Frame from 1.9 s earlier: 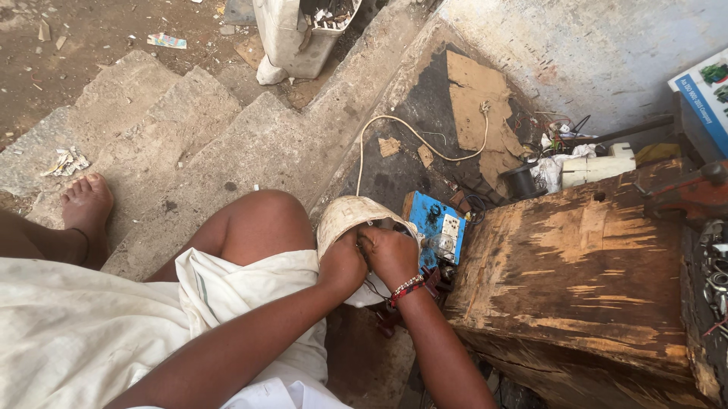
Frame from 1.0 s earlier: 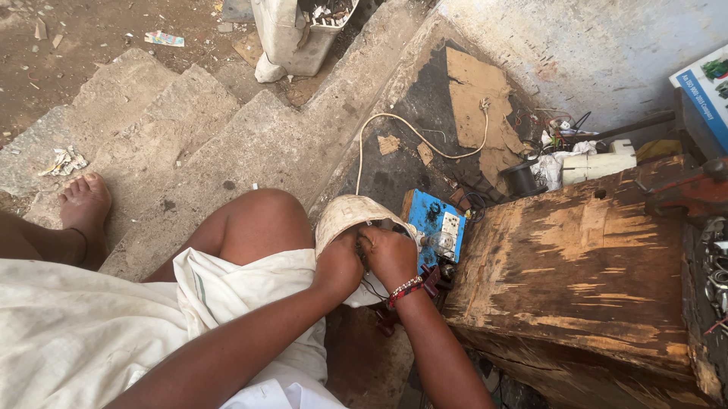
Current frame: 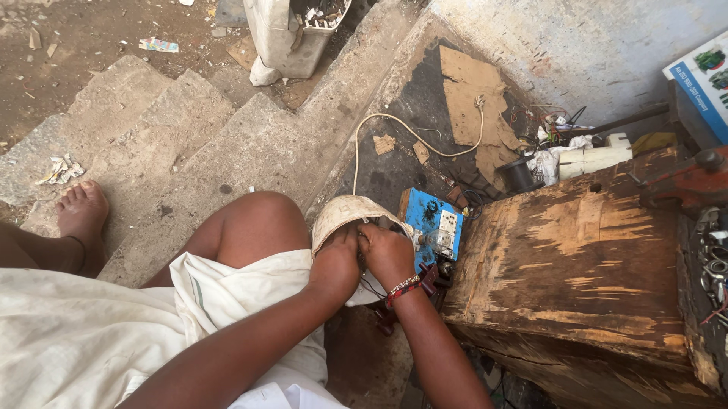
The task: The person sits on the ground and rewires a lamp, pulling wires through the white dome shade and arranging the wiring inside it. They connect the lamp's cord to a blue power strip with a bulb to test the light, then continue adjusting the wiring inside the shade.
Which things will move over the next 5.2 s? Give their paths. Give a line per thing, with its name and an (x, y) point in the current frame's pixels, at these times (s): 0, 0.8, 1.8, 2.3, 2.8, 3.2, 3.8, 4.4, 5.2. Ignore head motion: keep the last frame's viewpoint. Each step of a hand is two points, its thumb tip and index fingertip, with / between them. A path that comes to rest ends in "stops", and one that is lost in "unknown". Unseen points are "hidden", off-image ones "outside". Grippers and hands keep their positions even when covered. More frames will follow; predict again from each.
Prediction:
left hand: (353, 256)/(351, 229) (348, 246)/(353, 231) (348, 252)/(350, 249) (344, 255)/(344, 263) (340, 259)/(340, 267) (340, 265)/(337, 276) (339, 267)/(338, 278) (335, 263)/(334, 271) (332, 265)/(332, 271)
right hand: (361, 236)/(361, 229) (368, 240)/(362, 228) (365, 246)/(366, 250) (361, 250)/(359, 251) (360, 253)/(358, 256) (360, 256)/(359, 261) (360, 253)/(361, 258) (357, 255)/(358, 262) (353, 254)/(357, 265)

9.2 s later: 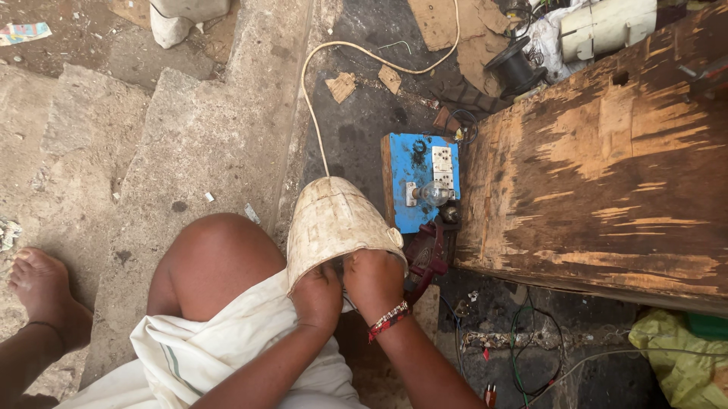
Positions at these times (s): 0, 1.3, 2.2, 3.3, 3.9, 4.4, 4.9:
left hand: (327, 262)/(330, 267) (336, 252)/(335, 249) (334, 249)/(335, 247) stops
right hand: (347, 255)/(354, 267) (353, 254)/(349, 250) (348, 253)/(339, 250) (352, 251)/(342, 248) (346, 250)/(336, 242) (347, 249)/(337, 242) (346, 255)/(344, 245)

